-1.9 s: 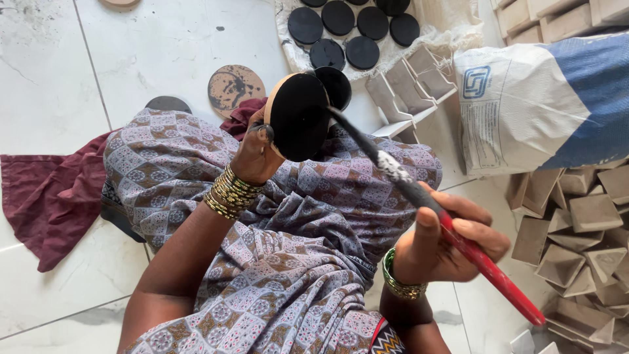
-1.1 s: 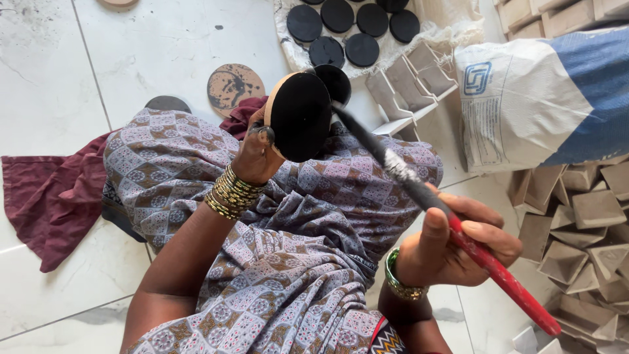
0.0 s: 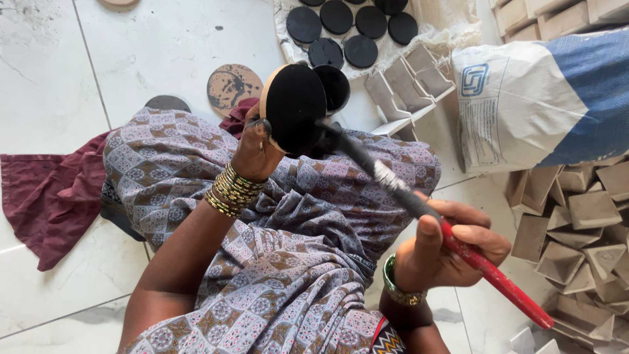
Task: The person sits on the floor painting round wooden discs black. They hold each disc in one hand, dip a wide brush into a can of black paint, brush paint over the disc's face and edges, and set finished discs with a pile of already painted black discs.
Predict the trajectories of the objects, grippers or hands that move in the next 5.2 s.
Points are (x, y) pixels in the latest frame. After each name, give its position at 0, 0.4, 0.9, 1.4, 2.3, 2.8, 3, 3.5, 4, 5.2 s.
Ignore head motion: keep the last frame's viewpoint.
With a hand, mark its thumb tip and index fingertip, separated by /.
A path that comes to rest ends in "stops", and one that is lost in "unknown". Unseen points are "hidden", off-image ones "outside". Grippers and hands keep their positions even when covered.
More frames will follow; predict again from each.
round wooden disc: (293, 108) (292, 105) (249, 96) (256, 92) (300, 113) (299, 110) (298, 109) (288, 106) (281, 107) (250, 103)
red-handled paintbrush: (429, 216) (437, 198) (380, 94) (372, 92) (367, 117) (394, 134) (396, 137) (406, 127) (383, 123) (339, 103)
left hand: (261, 126)/(286, 94) (255, 113)/(287, 89) (220, 81)/(249, 72) (233, 83)/(260, 80) (274, 95)/(310, 105) (273, 92)/(303, 97) (268, 89)/(302, 97) (257, 91)/(292, 94) (250, 93)/(286, 92) (224, 87)/(249, 81)
right hand: (428, 218)/(460, 226) (442, 203)/(470, 206) (371, 89)/(385, 82) (356, 88)/(366, 84) (385, 124)/(400, 110) (398, 140)/(422, 125) (399, 141)/(425, 128) (405, 132)/(433, 122) (377, 129)/(398, 127) (339, 103)/(355, 105)

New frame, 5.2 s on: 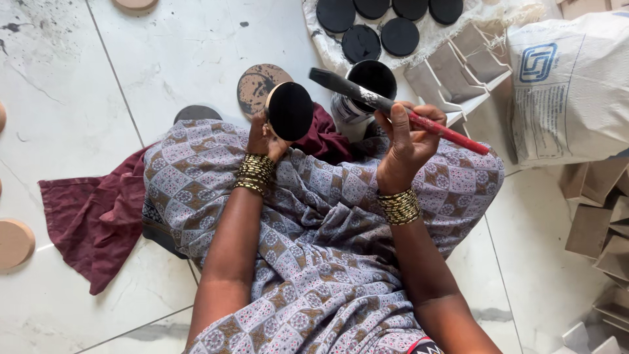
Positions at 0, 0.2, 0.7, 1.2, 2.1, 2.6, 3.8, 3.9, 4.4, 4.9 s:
round wooden disc: (289, 111) (287, 110) (278, 102) (290, 106) (291, 98) (305, 105) (312, 109) (312, 108) (290, 94) (273, 79)
red-handled paintbrush: (395, 109) (376, 111) (374, 157) (378, 144) (386, 91) (437, 111) (414, 94) (408, 106) (432, 88) (395, 94)
left hand: (262, 97)/(286, 86) (259, 95)/(288, 84) (250, 92)/(271, 80) (270, 98)/(285, 88) (300, 107)/(290, 80) (312, 113)/(306, 91) (322, 128)/(311, 90) (320, 127)/(309, 90) (291, 101)/(296, 82) (276, 89)/(271, 55)
right hand: (396, 109)/(414, 110) (373, 109)/(391, 107) (366, 156)/(386, 152) (369, 147)/(389, 141) (369, 90)/(377, 82) (451, 120)/(471, 109) (408, 100)/(438, 83) (405, 110)/(433, 97) (415, 90)/(437, 80) (382, 98)/(389, 88)

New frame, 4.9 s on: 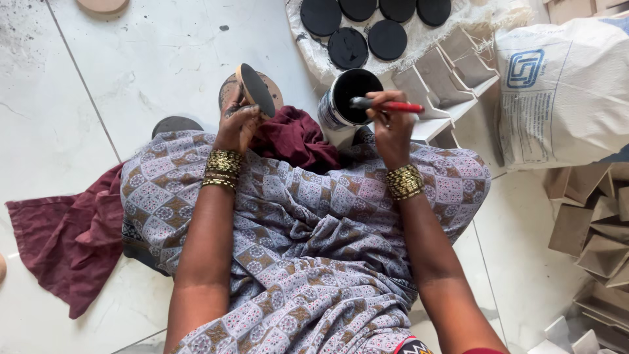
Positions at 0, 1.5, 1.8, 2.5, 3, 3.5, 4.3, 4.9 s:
round wooden disc: (255, 90) (284, 109) (286, 112) (288, 116) stops
red-handled paintbrush: (383, 104) (391, 115) (391, 95) (394, 93) (395, 99) (399, 133) (415, 129) (393, 115)
left hand: (259, 102)/(253, 64) (296, 139)/(276, 83) (295, 142)/(279, 87) (300, 149)/(283, 87) stops
right hand: (369, 108)/(377, 99) (387, 121)/(420, 98) (388, 101)/(421, 79) (389, 100)/(424, 77) (385, 104)/(421, 81) (383, 138)/(418, 124) (399, 134)/(439, 126) (380, 120)/(416, 102)

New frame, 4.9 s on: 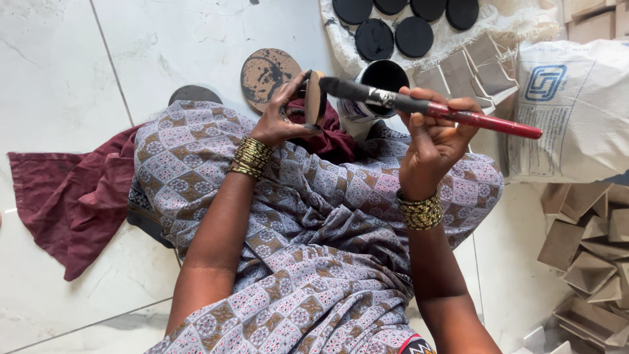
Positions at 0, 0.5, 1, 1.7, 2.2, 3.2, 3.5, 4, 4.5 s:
red-handled paintbrush: (428, 108) (436, 101) (448, 126) (448, 115) (422, 99) (457, 103) (449, 102) (434, 98) (438, 93)
left hand: (320, 135)/(308, 67) (319, 139)/(307, 69) (319, 128)/(296, 58) (316, 122)/(299, 66) (322, 133)/(300, 63) (304, 124)/(300, 63) (316, 139)/(309, 69) stops
right hand: (412, 111)/(453, 97) (426, 107)/(467, 94) (436, 129)/(477, 121) (434, 115)/(468, 106) (404, 101)/(421, 92) (460, 106)/(487, 99) (456, 110)/(486, 94) (428, 103)/(462, 84) (427, 98)/(467, 78)

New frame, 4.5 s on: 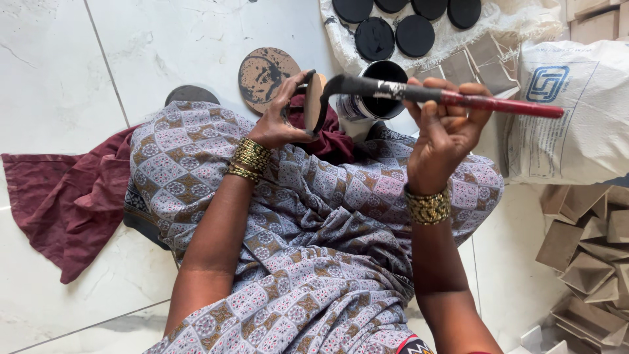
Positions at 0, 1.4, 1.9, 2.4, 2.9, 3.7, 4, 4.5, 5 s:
round wooden disc: (316, 103) (386, 110) (401, 140) (359, 122) (345, 112) (341, 113) (342, 110) (350, 96) (366, 121)
red-handled paintbrush: (439, 96) (494, 209) (515, 221) (555, 184) (534, 178) (487, 103) (484, 105) (408, 89) (482, 129)
left hand: (316, 141)/(310, 71) (384, 152)/(364, 72) (395, 178)/(377, 94) (363, 166)/(326, 83) (348, 152)/(324, 70) (351, 164)/(303, 67) (356, 160)/(289, 62) (361, 145)/(302, 42) (363, 164)/(338, 73)
right hand: (428, 102)/(469, 82) (472, 207)/(521, 208) (507, 221)/(551, 234) (560, 194)/(604, 190) (518, 172)/(561, 179) (505, 118)/(514, 111) (477, 103)/(502, 100) (388, 92)/(401, 84) (507, 142)/(516, 135)

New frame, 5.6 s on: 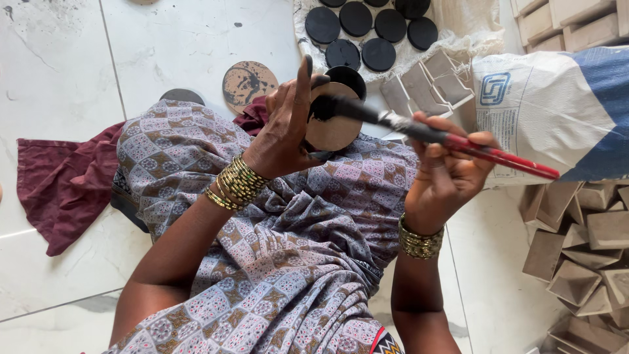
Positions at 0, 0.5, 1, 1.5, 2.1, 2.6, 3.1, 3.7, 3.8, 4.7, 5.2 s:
round wooden disc: (330, 116) (327, 107) (330, 111) (334, 110) (333, 110) (334, 110) (337, 110) (330, 104) (333, 106) (344, 117) (311, 95)
red-handled paintbrush: (437, 137) (454, 151) (443, 143) (421, 142) (421, 137) (422, 136) (423, 158) (444, 171) (454, 174) (442, 163) (467, 119)
left hand: (334, 160)/(302, 64) (336, 150)/(292, 53) (335, 155)/(299, 57) (338, 153)/(302, 55) (337, 151)/(299, 56) (338, 152)/(291, 58) (346, 155)/(298, 59) (340, 145)/(290, 54) (341, 151)/(294, 56) (342, 163)/(309, 68) (322, 142)/(267, 50)
right hand: (437, 141)/(477, 130) (454, 154)/(492, 147) (448, 150)/(488, 144) (420, 148)/(459, 141) (425, 143)/(460, 140) (427, 144)/(462, 143) (429, 164)/(465, 165) (443, 172)/(481, 176) (452, 177)/(491, 179) (435, 165)/(472, 160) (458, 125)/(500, 123)

